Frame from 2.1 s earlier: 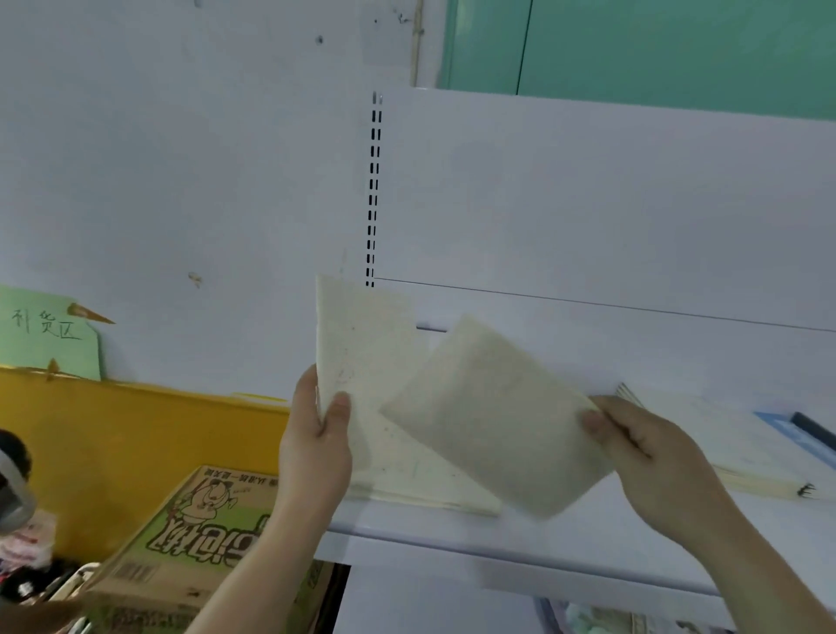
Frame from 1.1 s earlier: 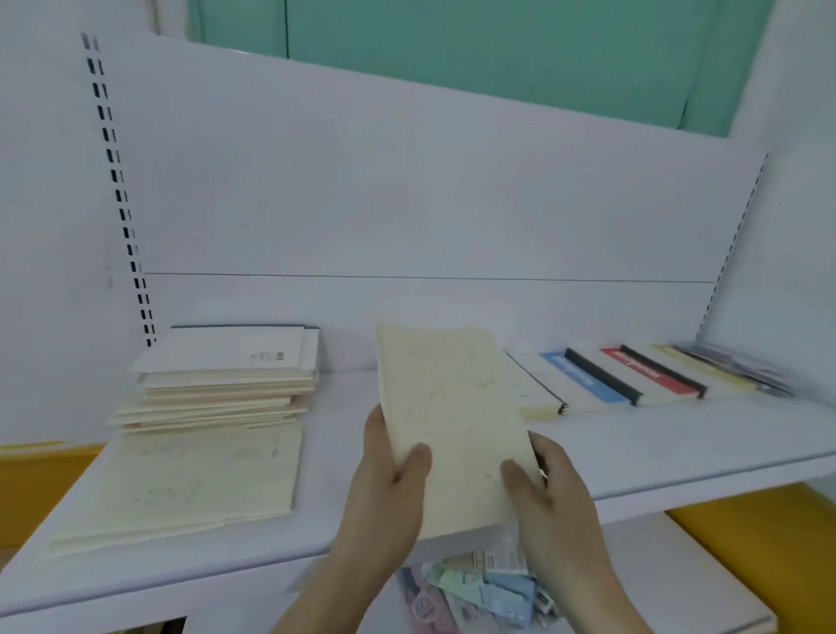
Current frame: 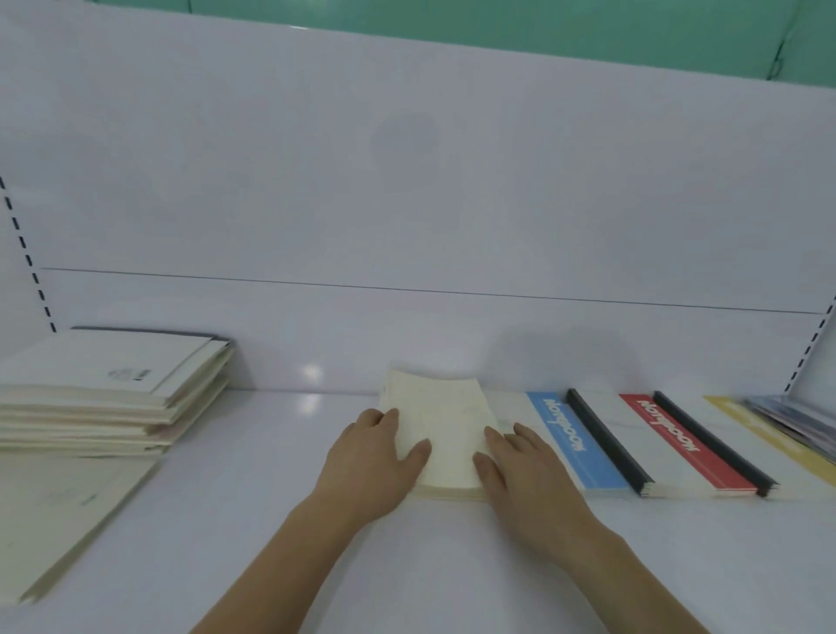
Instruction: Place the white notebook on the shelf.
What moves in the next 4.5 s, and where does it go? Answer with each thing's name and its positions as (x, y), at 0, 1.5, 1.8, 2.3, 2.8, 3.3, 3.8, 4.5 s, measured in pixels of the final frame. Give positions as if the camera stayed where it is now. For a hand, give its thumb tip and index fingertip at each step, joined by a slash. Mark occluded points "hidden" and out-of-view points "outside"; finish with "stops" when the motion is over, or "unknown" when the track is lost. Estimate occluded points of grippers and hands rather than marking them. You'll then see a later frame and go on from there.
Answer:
patterned cream-white notebook: (52, 512) (52, 512) (52, 512) (53, 513) (11, 460) outside outside (25, 408)
left hand: (426, 433)/(396, 403) (389, 454)/(360, 398) (235, 460)/(237, 436) outside/(8, 506) outside outside outside outside
right hand: (480, 449)/(490, 418) (427, 482)/(448, 406) (264, 515)/(290, 435) outside/(37, 538) outside outside/(13, 515) (51, 548)/(57, 500) outside

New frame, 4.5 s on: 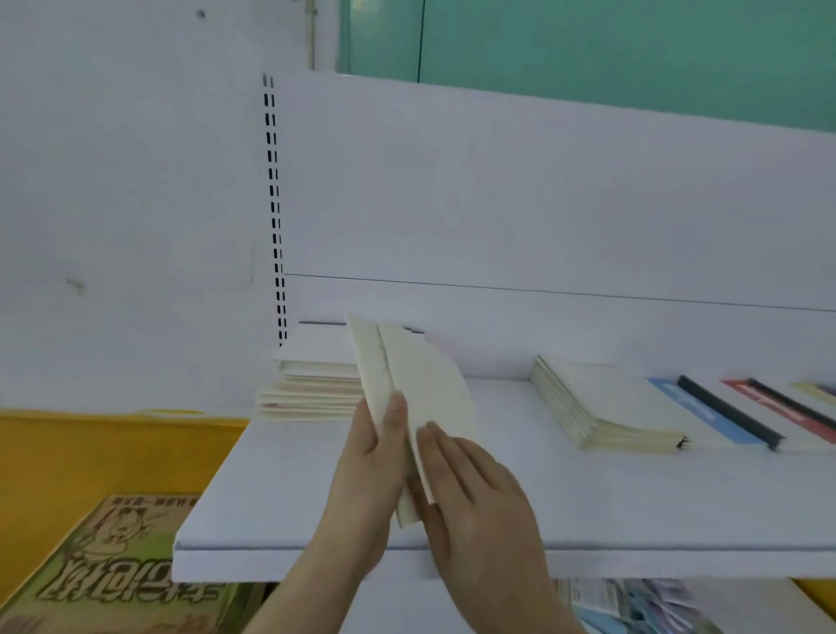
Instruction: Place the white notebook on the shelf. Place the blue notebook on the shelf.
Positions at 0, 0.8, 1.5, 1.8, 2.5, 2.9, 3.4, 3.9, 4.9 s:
patterned cream-white notebook: (428, 399) (523, 405) (504, 402) (501, 405) stops
blue-striped notebook: (320, 342) (320, 342) (320, 342) (320, 342) (320, 342) (356, 351) (388, 297) (319, 328) (420, 321)
blue-striped notebook: hidden hidden hidden hidden hidden hidden hidden (396, 343) (490, 346)
left hand: (401, 392)/(408, 380) (485, 386)/(471, 397) (511, 429)/(464, 396) (496, 441)/(466, 410) (443, 370)/(430, 375) (370, 376)/(350, 370) (357, 318)/(322, 302) (268, 329)/(274, 314) (457, 348)/(458, 339)
right hand: (421, 490)/(425, 435) (553, 394)/(553, 368) (525, 430)/(524, 402) (526, 437)/(528, 419) (459, 371)/(455, 342) (395, 368)/(406, 375) (440, 304)/(425, 315) (400, 359)/(399, 345) (555, 382)/(538, 403)

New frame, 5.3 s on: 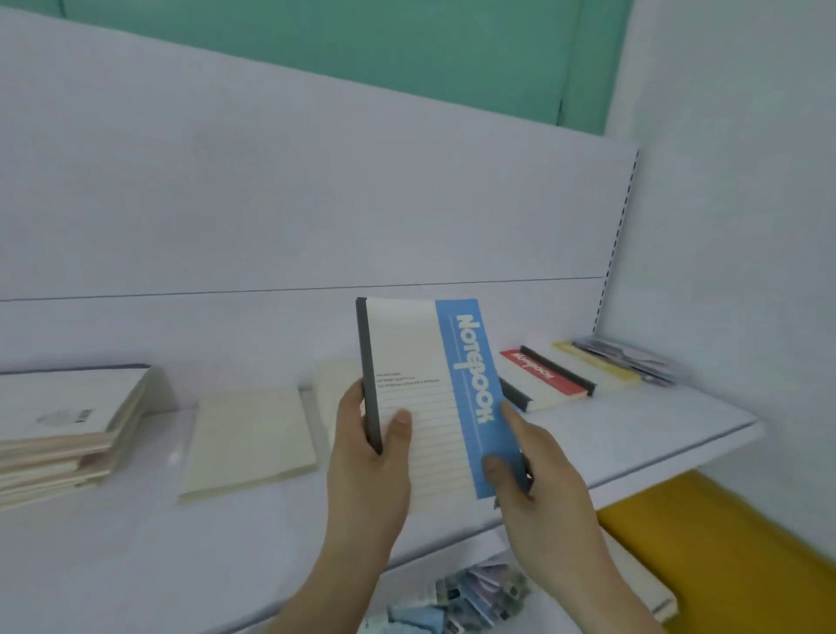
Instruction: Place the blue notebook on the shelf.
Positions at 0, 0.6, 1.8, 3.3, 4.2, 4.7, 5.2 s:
blue-striped notebook: (434, 399) (506, 382) (464, 392) (454, 373) (458, 368) (462, 392) (460, 393)
left hand: (400, 406)/(383, 373) (520, 436)/(477, 373) (489, 420)/(444, 389) (443, 426)/(427, 385) (476, 417)/(442, 366) (485, 423)/(437, 403) (481, 423)/(434, 404)
right hand: (489, 451)/(504, 396) (553, 404)/(551, 371) (501, 413)/(489, 380) (460, 422)/(436, 404) (467, 418)/(438, 380) (499, 417)/(481, 372) (499, 416)/(480, 378)

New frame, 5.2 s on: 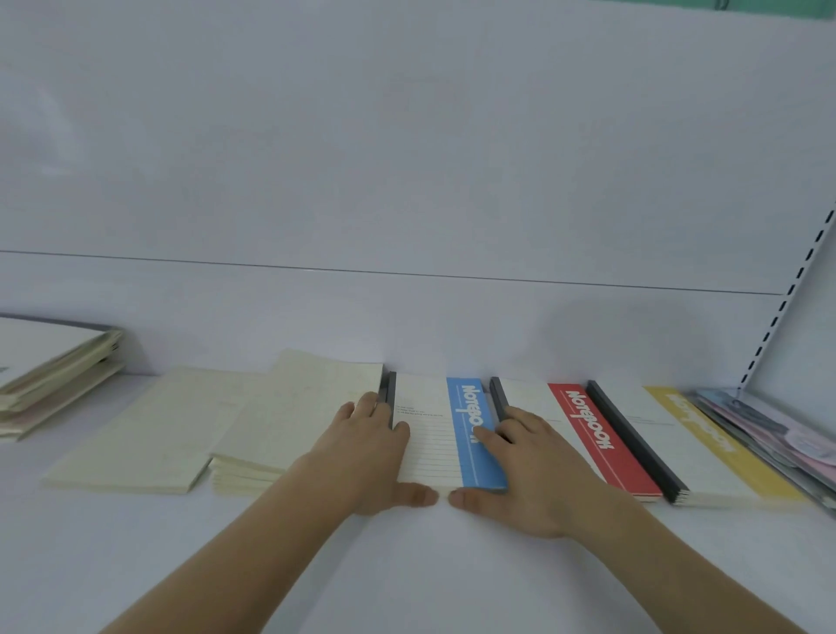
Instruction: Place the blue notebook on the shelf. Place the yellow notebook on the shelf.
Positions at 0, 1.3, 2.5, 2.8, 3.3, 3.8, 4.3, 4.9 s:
yellow-striped notebook: (37, 348) (37, 348) outside outside outside outside hidden hidden
left hand: (433, 492)/(393, 440) outside outside outside outside outside outside outside/(609, 552)
right hand: (454, 493)/(473, 420) outside outside outside outside outside outside outside

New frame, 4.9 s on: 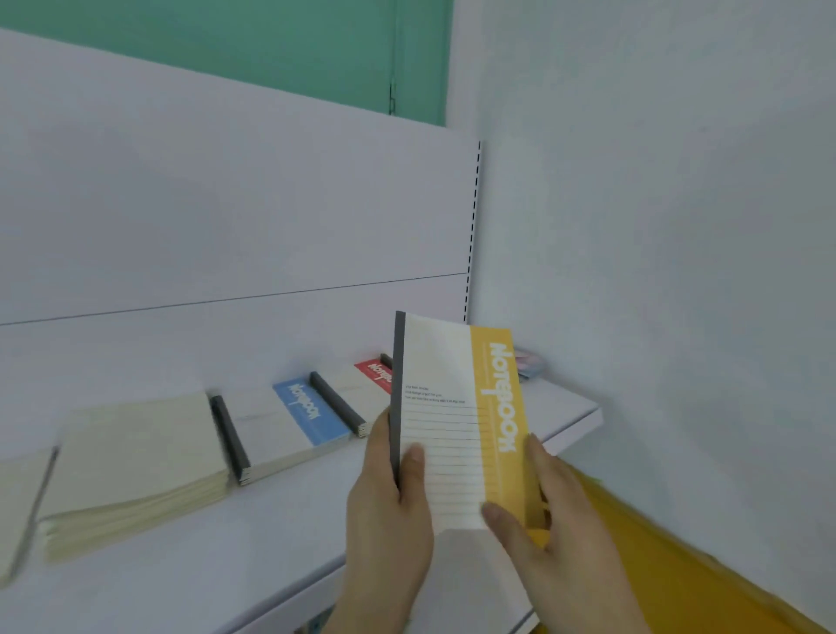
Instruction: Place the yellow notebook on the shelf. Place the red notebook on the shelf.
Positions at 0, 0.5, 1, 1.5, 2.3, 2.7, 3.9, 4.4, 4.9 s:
yellow-striped notebook: (464, 425) (473, 357) (449, 364) stops
left hand: (413, 442)/(404, 396) (473, 378)/(439, 345) (460, 386)/(430, 383) (459, 388)/(435, 386) (408, 383)/(381, 377) (166, 526)/(115, 501) outside outside unknown
right hand: (486, 499)/(522, 426) (499, 392)/(500, 350) (493, 367)/(468, 358) (479, 385)/(465, 363) (438, 385)/(418, 353) (247, 506)/(228, 441) outside outside outside

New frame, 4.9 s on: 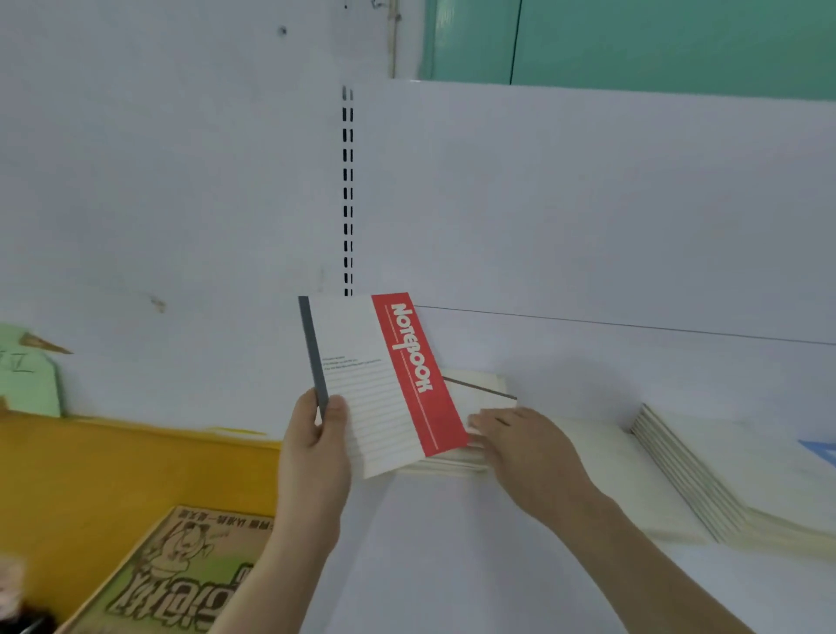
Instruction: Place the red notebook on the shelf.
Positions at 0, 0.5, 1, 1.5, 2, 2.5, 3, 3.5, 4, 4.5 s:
red-striped notebook: (381, 382) (389, 373) (544, 372) hidden hidden hidden hidden hidden hidden hidden
red-striped notebook: (477, 399) (496, 363) (668, 425) outside outside outside outside outside outside outside
left hand: (331, 392)/(338, 375) (375, 380)/(391, 362) (614, 446)/(611, 418) outside outside outside outside outside outside outside
right hand: (486, 445)/(471, 424) (565, 393)/(547, 393) (749, 491)/(733, 474) outside outside outside outside outside outside outside

